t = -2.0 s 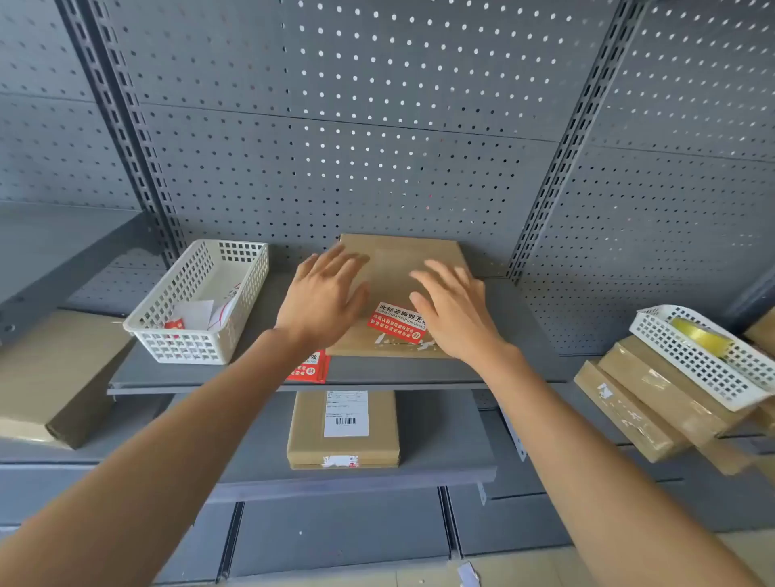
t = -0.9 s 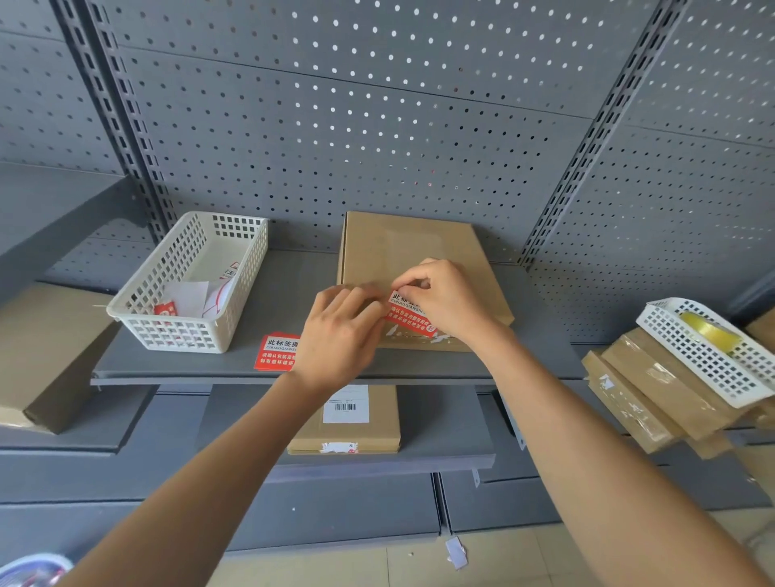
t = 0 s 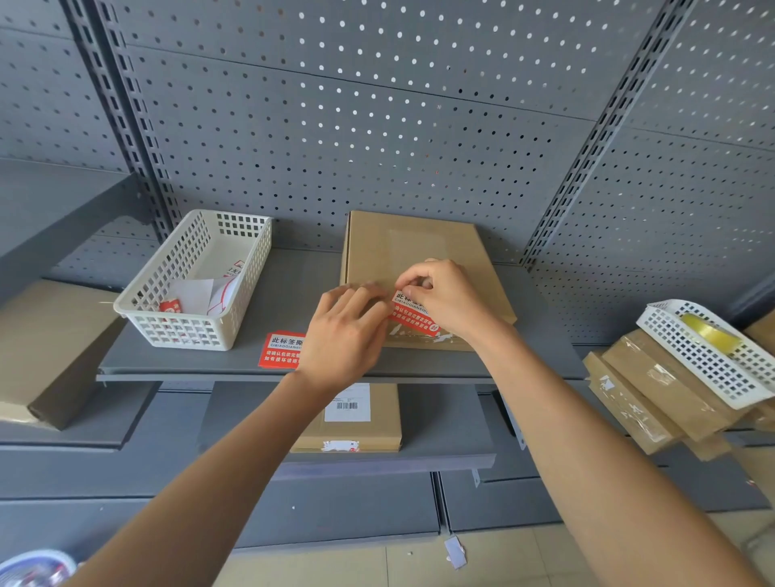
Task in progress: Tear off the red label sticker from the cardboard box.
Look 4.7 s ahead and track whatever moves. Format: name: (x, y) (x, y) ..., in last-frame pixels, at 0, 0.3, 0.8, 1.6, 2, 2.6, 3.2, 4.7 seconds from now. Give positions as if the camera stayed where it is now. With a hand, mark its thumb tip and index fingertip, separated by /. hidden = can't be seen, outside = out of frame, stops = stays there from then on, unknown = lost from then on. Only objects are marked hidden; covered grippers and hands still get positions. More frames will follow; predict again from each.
left hand: (385, 315)/(384, 309) (387, 316)/(380, 308) (391, 319)/(391, 300) (395, 315)/(391, 302) (398, 291)/(389, 295) (400, 283)/(395, 291) stops
right hand: (405, 288)/(395, 289) (406, 289)/(396, 291) (399, 286)/(397, 291) (425, 285)/(403, 287) (411, 284)/(405, 289) (406, 279)/(404, 287) (404, 296)/(409, 294) (412, 295)/(419, 300)

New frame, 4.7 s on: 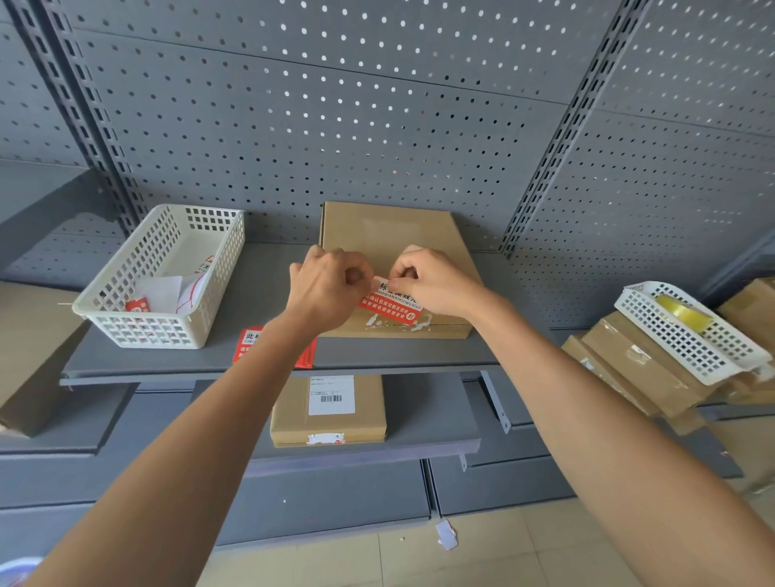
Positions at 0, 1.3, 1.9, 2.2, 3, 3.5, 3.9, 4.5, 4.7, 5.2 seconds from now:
right hand: (388, 285)/(394, 290) (388, 283)/(390, 289) (389, 282)/(391, 288) (389, 283)/(392, 289) (391, 279)/(393, 279) (405, 295)/(405, 297) (406, 294)/(409, 300) (418, 299)/(421, 299) (418, 294)/(418, 297) (423, 294)/(421, 298)

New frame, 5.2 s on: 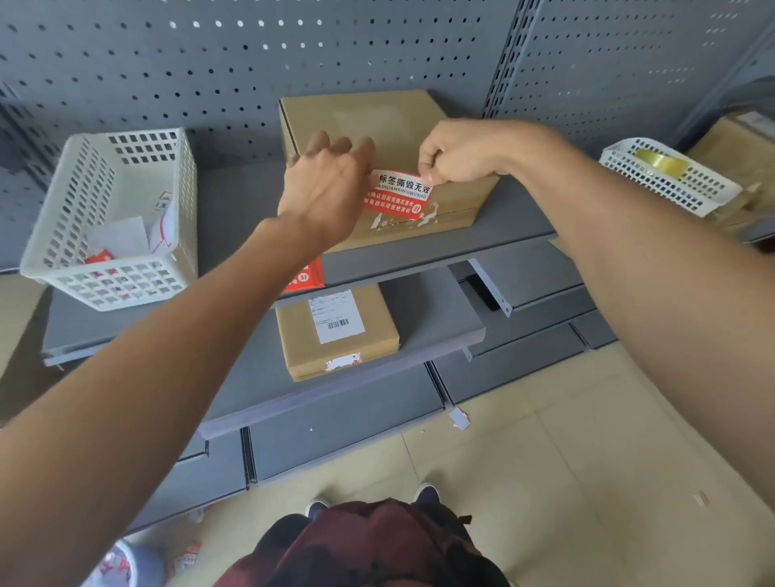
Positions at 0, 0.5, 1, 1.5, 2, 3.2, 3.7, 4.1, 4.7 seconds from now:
left hand: (373, 171)/(357, 166) (369, 170)/(356, 166) (371, 167)/(356, 166) (372, 165)/(358, 168) (372, 164)/(360, 167) (415, 176)/(403, 175) (400, 184)/(397, 172) (393, 182)/(391, 172) (389, 187)/(390, 177)
right hand: (426, 180)/(424, 186) (421, 190)/(424, 187) (424, 191)/(427, 189) (417, 189)/(418, 185) (416, 185)/(417, 185) (413, 195)/(416, 185) stops

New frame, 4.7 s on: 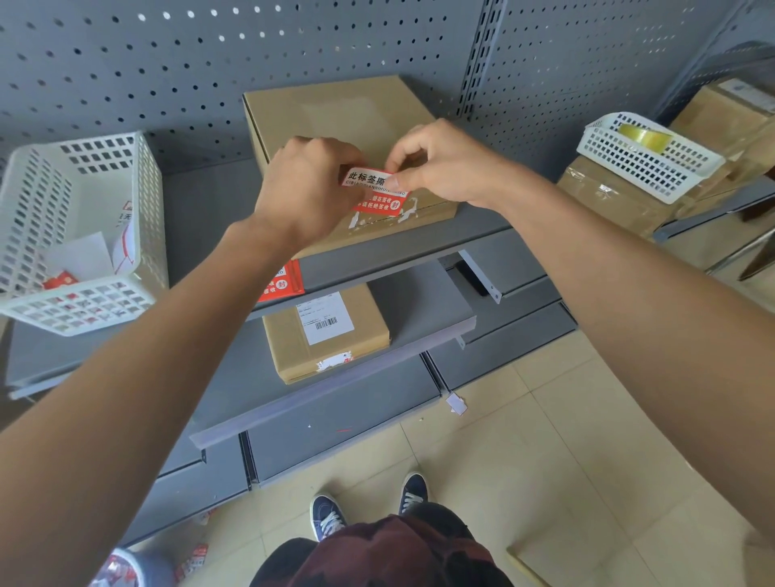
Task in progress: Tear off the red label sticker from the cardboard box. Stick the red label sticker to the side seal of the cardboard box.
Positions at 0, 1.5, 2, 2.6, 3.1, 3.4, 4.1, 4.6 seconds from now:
red and white label sticker: (374, 192) (377, 194) (386, 184) (377, 165) (375, 130) (380, 105) (392, 173) (386, 219)
left hand: (363, 185)/(364, 174) (362, 181)/(353, 175) (369, 184)/(359, 175) (357, 165)/(353, 170) (338, 127)/(341, 149) (343, 108)/(351, 116) (359, 166)/(356, 167) (353, 223)/(349, 219)
right hand: (387, 188)/(385, 179) (380, 192)/(381, 180) (389, 180)/(390, 175) (399, 176)/(395, 154) (407, 129)/(398, 139) (415, 100)/(410, 106) (421, 161)/(425, 160) (413, 212)/(419, 210)

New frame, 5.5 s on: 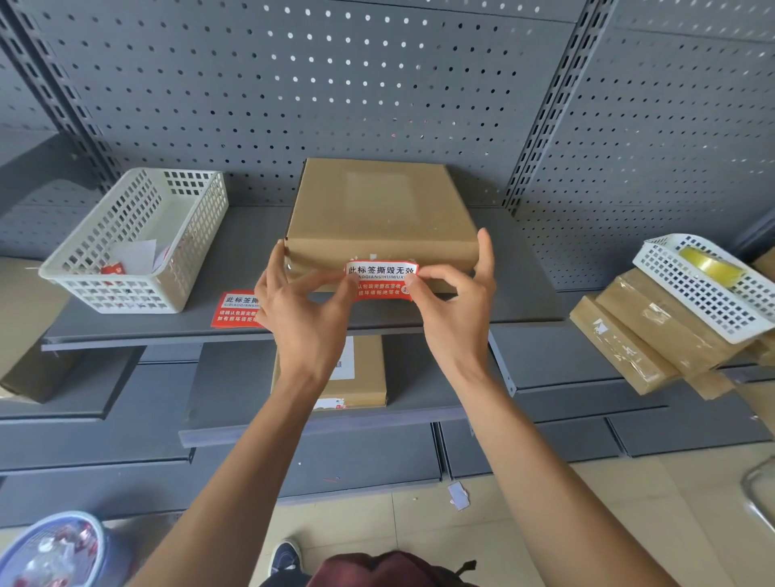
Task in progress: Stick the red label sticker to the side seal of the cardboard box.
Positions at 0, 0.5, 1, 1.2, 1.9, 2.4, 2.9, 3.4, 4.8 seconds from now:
red and white label sticker: (381, 281) (375, 235) (371, 232) (371, 233) (373, 239) (372, 245) (370, 233) (372, 211) (383, 205)
large flat brown cardboard box: (380, 223) (375, 213) (373, 211) (373, 212) (374, 214) (371, 216) (369, 210) (367, 206) (370, 200)
left hand: (357, 272)/(355, 272) (348, 224)/(345, 238) (345, 218)/(341, 231) (347, 219)/(342, 233) (348, 224)/(342, 235) (348, 234)/(332, 238) (352, 203)/(288, 199) (374, 173)/(297, 179) (353, 186)/(300, 158)
right hand: (407, 279)/(407, 279) (407, 230)/(412, 244) (402, 228)/(411, 241) (402, 230)/(411, 244) (403, 237)/(411, 248) (407, 240)/(423, 232) (405, 208)/(434, 184) (388, 175)/(425, 165) (418, 187)/(435, 152)

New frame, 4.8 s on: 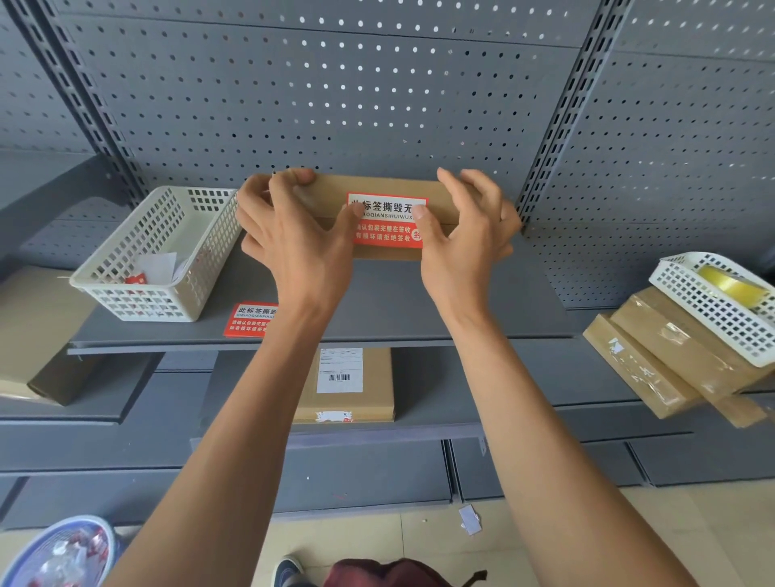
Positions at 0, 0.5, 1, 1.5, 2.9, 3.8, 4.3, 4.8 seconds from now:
red and white label sticker: (387, 221) (387, 228) (391, 226) (390, 233) (392, 235) (398, 237) (396, 240) (394, 245)
large flat brown cardboard box: (379, 217) (380, 223) (384, 221) (386, 229) (389, 230) (394, 232) (392, 235) (388, 234)
left hand: (359, 203)/(310, 178) (354, 226)/(310, 185) (359, 237)/(317, 185) (401, 243)/(318, 198) (376, 252)/(319, 197) (389, 254)/(329, 199) (376, 257)/(323, 200) (357, 230)/(330, 210)
right hand: (422, 204)/(438, 171) (420, 232)/(441, 179) (422, 253)/(443, 180) (394, 238)/(434, 184) (421, 250)/(433, 188) (413, 255)/(438, 189) (423, 257)/(442, 192) (449, 228)/(460, 191)

